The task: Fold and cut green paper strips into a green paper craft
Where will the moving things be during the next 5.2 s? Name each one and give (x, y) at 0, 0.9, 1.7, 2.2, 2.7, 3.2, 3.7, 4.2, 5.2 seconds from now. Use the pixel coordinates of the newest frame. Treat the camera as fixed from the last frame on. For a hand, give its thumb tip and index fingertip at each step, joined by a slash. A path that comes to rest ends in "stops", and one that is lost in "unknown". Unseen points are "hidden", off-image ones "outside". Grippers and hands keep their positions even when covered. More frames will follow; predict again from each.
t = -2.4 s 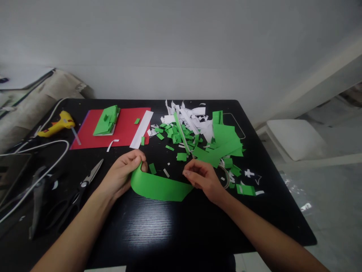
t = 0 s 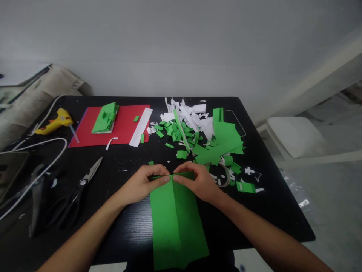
green paper sheet: (172, 221) (169, 223) (170, 222) (168, 220) (166, 216) (167, 191) (161, 192) (160, 195) (159, 183)
left hand: (170, 178)/(170, 181) (171, 176)/(171, 181) (172, 174)/(171, 178) (168, 170)/(168, 176) (164, 164)/(163, 168) (159, 158)/(161, 165) (156, 157)/(155, 168) (154, 157)/(153, 170) (155, 156)/(150, 172)
right hand: (172, 178)/(174, 173) (173, 178)/(174, 180) (174, 175)/(174, 178) (176, 172)/(176, 175) (178, 167)/(179, 166) (182, 163)/(182, 161) (180, 165)/(182, 173) (181, 163)/(181, 170) (183, 161)/(183, 168)

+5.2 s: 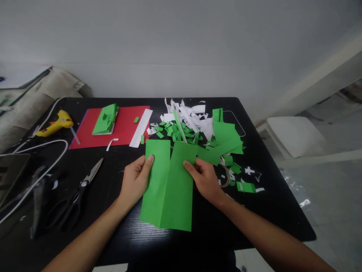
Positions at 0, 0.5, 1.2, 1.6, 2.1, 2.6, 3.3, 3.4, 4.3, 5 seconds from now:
green paper sheet: (159, 184) (158, 180) (158, 172) (157, 168) (154, 164) (156, 154) (151, 150) (151, 150) (150, 149) (148, 148)
left hand: (155, 157)/(150, 173) (150, 156)/(150, 167) (156, 158)/(155, 169) (152, 157)/(154, 166) (153, 155)/(151, 165) (153, 158)/(153, 166) (149, 156)/(151, 159) (149, 156)/(151, 159) (147, 154)/(148, 161) (146, 153)/(147, 160)
right hand: (183, 162)/(183, 169) (181, 163)/(182, 170) (181, 164)/(184, 172) (182, 163)/(183, 170) (177, 171)/(178, 173) (179, 165)/(182, 170) (177, 169)/(184, 178) stops

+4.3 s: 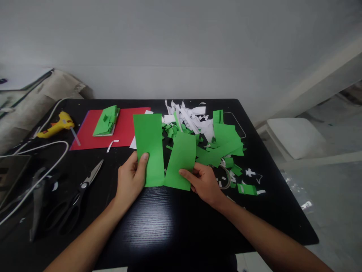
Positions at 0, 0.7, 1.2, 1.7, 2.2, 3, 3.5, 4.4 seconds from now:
green paper sheet: (150, 150) (149, 149) (146, 147) (167, 168) (169, 182) (169, 193) (165, 184) (166, 187)
left hand: (148, 156)/(149, 163) (146, 154)/(147, 162) (145, 153)/(145, 159) (164, 168)/(160, 179) (164, 167)/(161, 185) (178, 187)/(177, 184) (158, 164)/(177, 188) (176, 183)/(169, 196)
right hand: (179, 169)/(186, 178) (179, 170)/(187, 178) (178, 170)/(188, 176) (181, 167)/(184, 169) (177, 172)/(181, 177) (170, 189)/(174, 184) (175, 177)/(179, 178) (193, 162)/(189, 168)

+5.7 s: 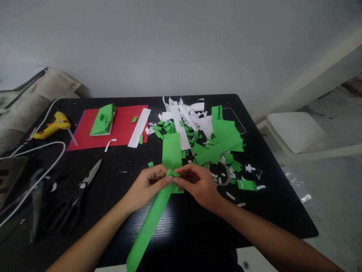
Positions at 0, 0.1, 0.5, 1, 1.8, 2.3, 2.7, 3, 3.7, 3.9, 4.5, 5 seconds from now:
green paper sheet: (151, 220) (148, 220) (143, 221) (142, 220) (143, 219) (142, 219) (143, 220) (144, 220) (147, 220) (150, 219) (171, 159) (172, 197)
left hand: (173, 177)/(166, 185) (172, 175)/(165, 185) (172, 178)/(166, 187) (173, 182)/(168, 189) (174, 183)/(168, 190) (173, 183)/(169, 190) (173, 181)/(167, 189) (171, 177)/(164, 190) (171, 174)/(167, 184) (172, 177)/(168, 186) (152, 165)/(148, 169) (160, 169)/(154, 173)
right hand: (171, 183)/(174, 174) (171, 185)/(172, 175) (170, 186)/(172, 179) (172, 188)/(172, 181) (172, 189)/(173, 184) (172, 189)/(173, 184) (172, 186)/(176, 182) (172, 184)/(177, 185) (172, 181)/(177, 183) (173, 177)/(179, 180) (198, 150)/(199, 155) (173, 187)/(174, 181)

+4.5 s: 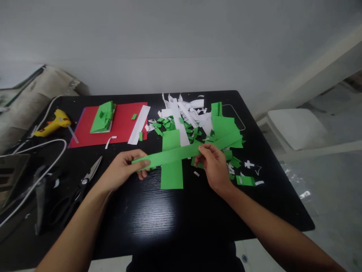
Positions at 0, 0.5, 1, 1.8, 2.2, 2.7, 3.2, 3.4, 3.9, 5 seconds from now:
green paper sheet: (171, 155) (171, 192) (182, 211) (189, 213) (191, 212) (191, 210) (191, 210) (191, 210) (189, 206) (188, 198)
left hand: (151, 161)/(148, 166) (160, 165)/(154, 169) (176, 181)/(169, 188) (171, 179)/(175, 172) (171, 179)/(175, 173) (170, 180)/(175, 173) (171, 180)/(174, 173) (170, 175)/(170, 175) (168, 173)/(165, 180) (164, 167)/(161, 175)
right hand: (197, 146)/(199, 151) (172, 182)/(173, 177) (171, 174)/(176, 174) (173, 178)/(174, 178) (173, 180)/(174, 179) (172, 178)/(173, 179) (172, 178)/(173, 179) (171, 180)/(174, 178) (171, 175)/(175, 177) (171, 173)/(173, 178)

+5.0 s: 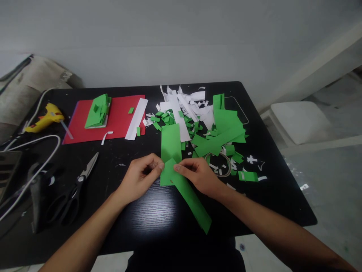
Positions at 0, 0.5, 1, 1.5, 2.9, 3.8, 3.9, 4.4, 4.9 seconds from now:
green paper sheet: (188, 195) (185, 194) (167, 172) (162, 169) (176, 205) (169, 201) (169, 202) (165, 201) (165, 201)
left hand: (163, 164)/(160, 171) (167, 163)/(164, 170) (143, 146)/(142, 154) (140, 150)/(141, 149) (173, 210)/(173, 203) (157, 200)/(168, 194) (157, 206)/(168, 197) (173, 232)/(174, 208) (174, 231)/(175, 208)
right hand: (171, 169)/(173, 174) (167, 174)/(168, 183) (169, 174)/(172, 179) (171, 175)/(178, 180) (188, 205)/(185, 203) (178, 221)/(169, 210) (178, 221)/(170, 208) (180, 220)/(170, 207) (193, 217)/(185, 205)

